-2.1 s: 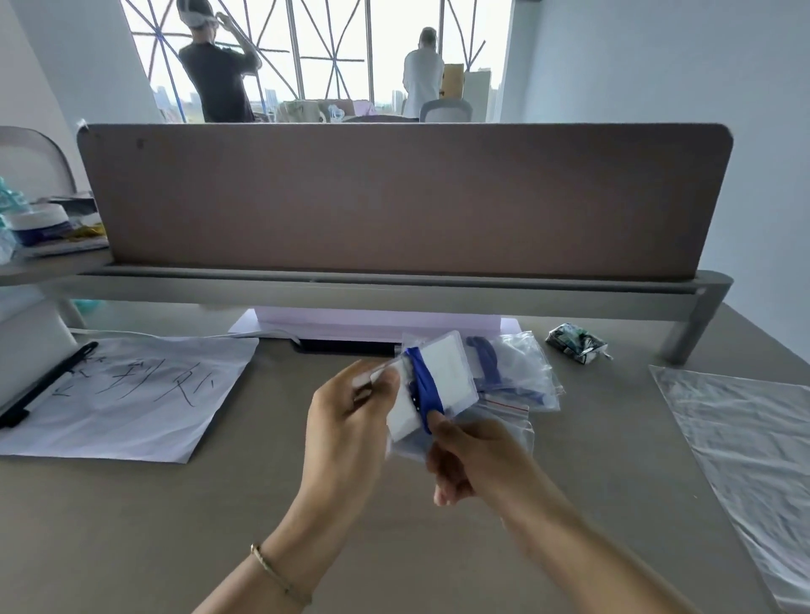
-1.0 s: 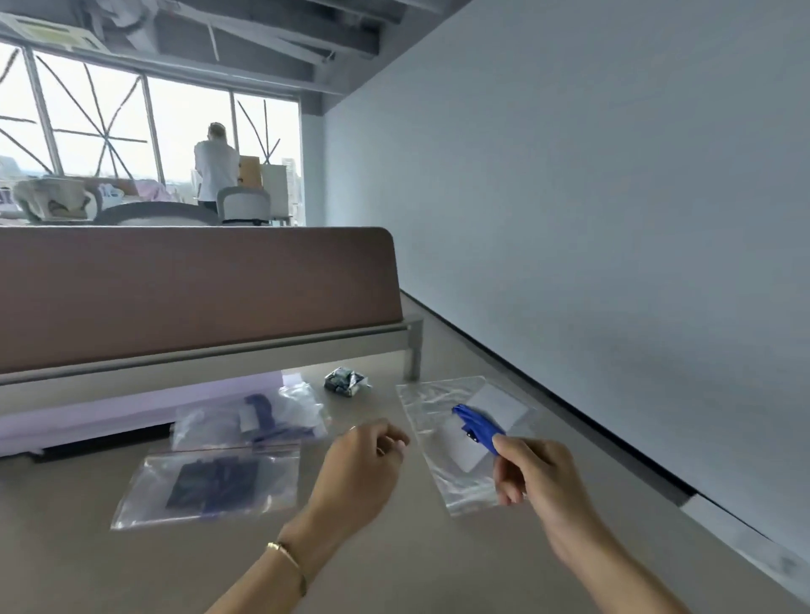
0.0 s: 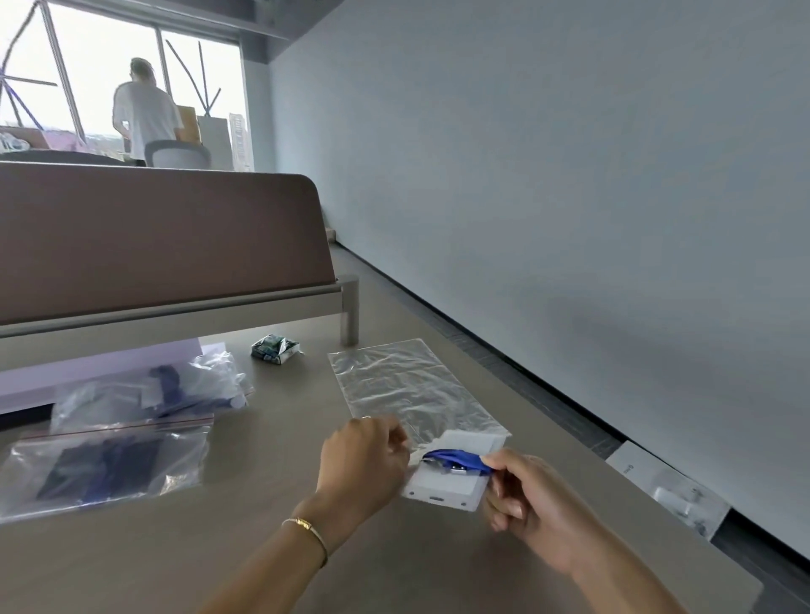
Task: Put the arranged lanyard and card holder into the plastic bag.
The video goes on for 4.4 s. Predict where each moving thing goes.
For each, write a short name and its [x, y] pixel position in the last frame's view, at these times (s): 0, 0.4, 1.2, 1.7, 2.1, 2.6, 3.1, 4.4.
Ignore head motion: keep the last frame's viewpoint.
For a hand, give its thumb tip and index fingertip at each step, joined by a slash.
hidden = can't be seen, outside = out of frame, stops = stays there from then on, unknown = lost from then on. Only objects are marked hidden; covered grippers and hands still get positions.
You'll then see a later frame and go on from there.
white card holder with blue lanyard: [456, 468] [469, 473] [444, 431] [429, 414] [419, 415] [398, 412] [316, 573] [331, 605]
clear zip bag: [411, 395] [413, 394] [418, 396] [417, 404] [411, 400] [394, 368] [338, 380] [331, 455]
left hand: [408, 435]/[405, 435] [414, 436]/[406, 441] [401, 440]/[420, 426] [382, 441]/[388, 419] [360, 428]/[360, 430] [311, 330]/[319, 324] [153, 204]/[169, 191] [309, 502]/[309, 512]
right hand: [479, 464]/[499, 496] [494, 465]/[519, 493] [451, 430]/[450, 456] [479, 449]/[506, 449] [482, 428]/[477, 424] [472, 333]/[463, 327] [479, 247]/[463, 244] [333, 509]/[341, 524]

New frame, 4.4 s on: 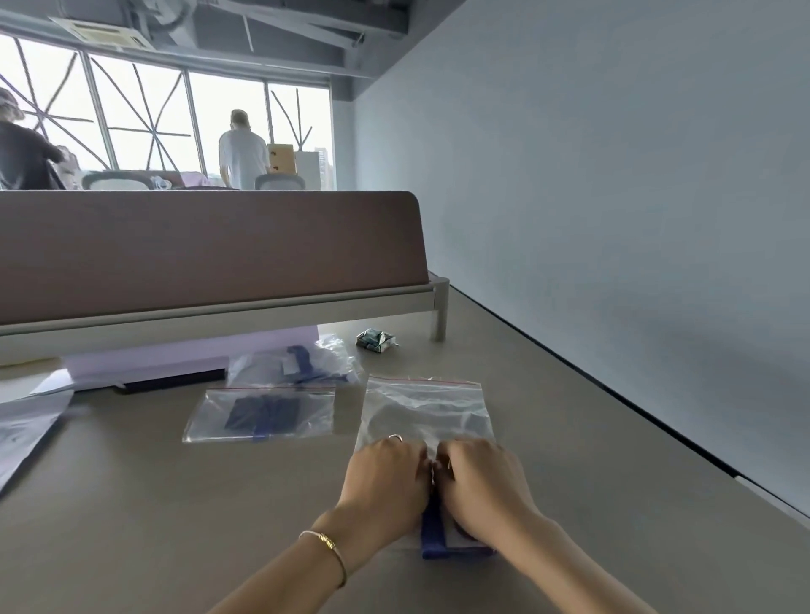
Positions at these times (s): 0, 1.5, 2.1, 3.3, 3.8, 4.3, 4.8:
clear zip bag: [425, 430] [407, 429] [399, 418] [398, 421] [394, 419] stops
left hand: [422, 448]/[419, 460] [365, 377]/[387, 365] [363, 371]/[372, 356] [363, 368]/[367, 368] [356, 366]/[363, 366] stops
right hand: [440, 457]/[446, 471] [393, 368]/[389, 362] [379, 369]/[370, 371] [376, 373]/[370, 372] [373, 369]/[370, 370] [373, 371]/[373, 371] [383, 363]/[382, 363]

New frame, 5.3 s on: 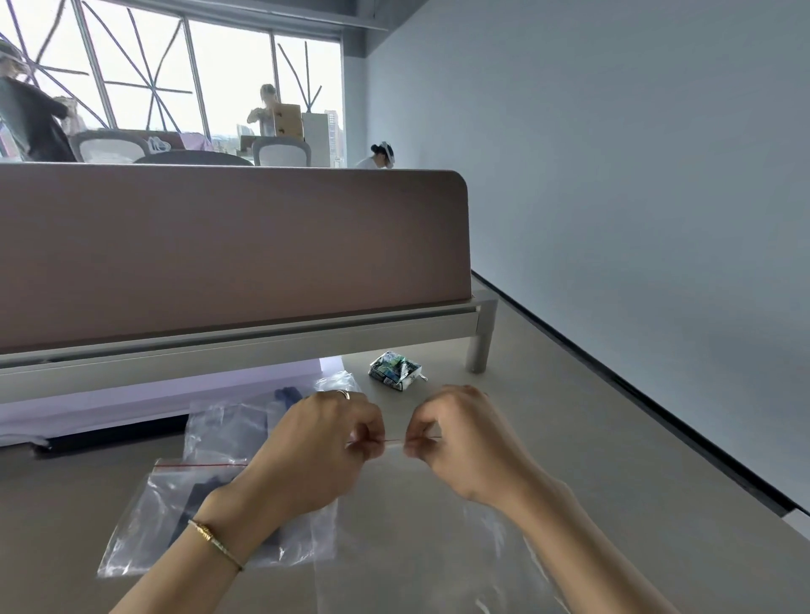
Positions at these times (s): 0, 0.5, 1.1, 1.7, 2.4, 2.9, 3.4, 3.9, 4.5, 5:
white card holder with blue lanyard: hidden hidden hidden hidden outside outside outside outside outside [475, 567]
clear zip bag: [418, 538] [415, 537] [403, 536] [392, 522] [440, 540] [446, 586] outside [452, 588] [463, 597] [466, 558]
left hand: [374, 441]/[380, 443] [372, 433]/[379, 435] [366, 427]/[372, 430] [355, 423]/[360, 427] [413, 421]/[428, 384] outside outside outside/[409, 511] outside/[441, 596] [413, 550]/[407, 489]
right hand: [408, 445]/[405, 442] [407, 439]/[406, 440] [409, 432]/[411, 433] [415, 424]/[431, 424] [493, 399]/[489, 400] outside outside [530, 575]/[496, 549] outside [508, 528]/[510, 507]

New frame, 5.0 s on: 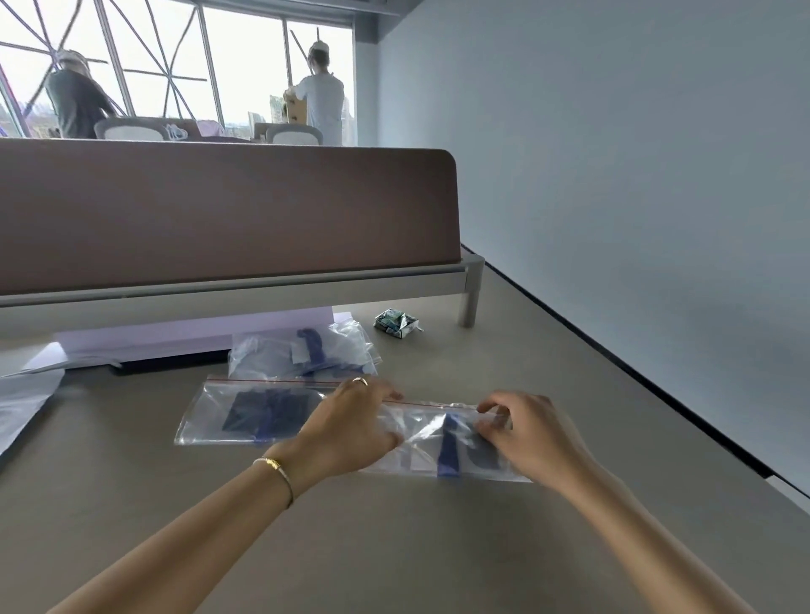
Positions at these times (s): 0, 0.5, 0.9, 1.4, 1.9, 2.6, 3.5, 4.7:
white card holder with blue lanyard: [449, 447] [454, 453] [394, 440] [280, 406] [271, 407] [309, 351] [243, 368] outside
clear zip bag: [443, 441] [445, 449] [389, 436] [277, 397] [273, 399] [309, 348] [242, 363] outside
zip bag with dark card holder: [257, 413] [257, 413] [257, 413] [267, 421] [277, 430] [309, 372] [248, 392] outside
bagged white card holders with blue lanyards: [304, 353] [304, 353] [304, 353] [304, 353] [304, 353] hidden [257, 405] outside
left hand: [403, 431]/[400, 395] [398, 427]/[411, 410] [336, 391]/[346, 372] [206, 387]/[207, 339] [219, 406]/[212, 349] [263, 354]/[262, 316] [227, 368]/[218, 338] outside
right hand: [475, 420]/[479, 409] [472, 430]/[481, 416] [436, 445]/[461, 435] [339, 401]/[341, 392] [320, 399]/[316, 369] [346, 341]/[349, 310] [248, 360]/[254, 337] outside

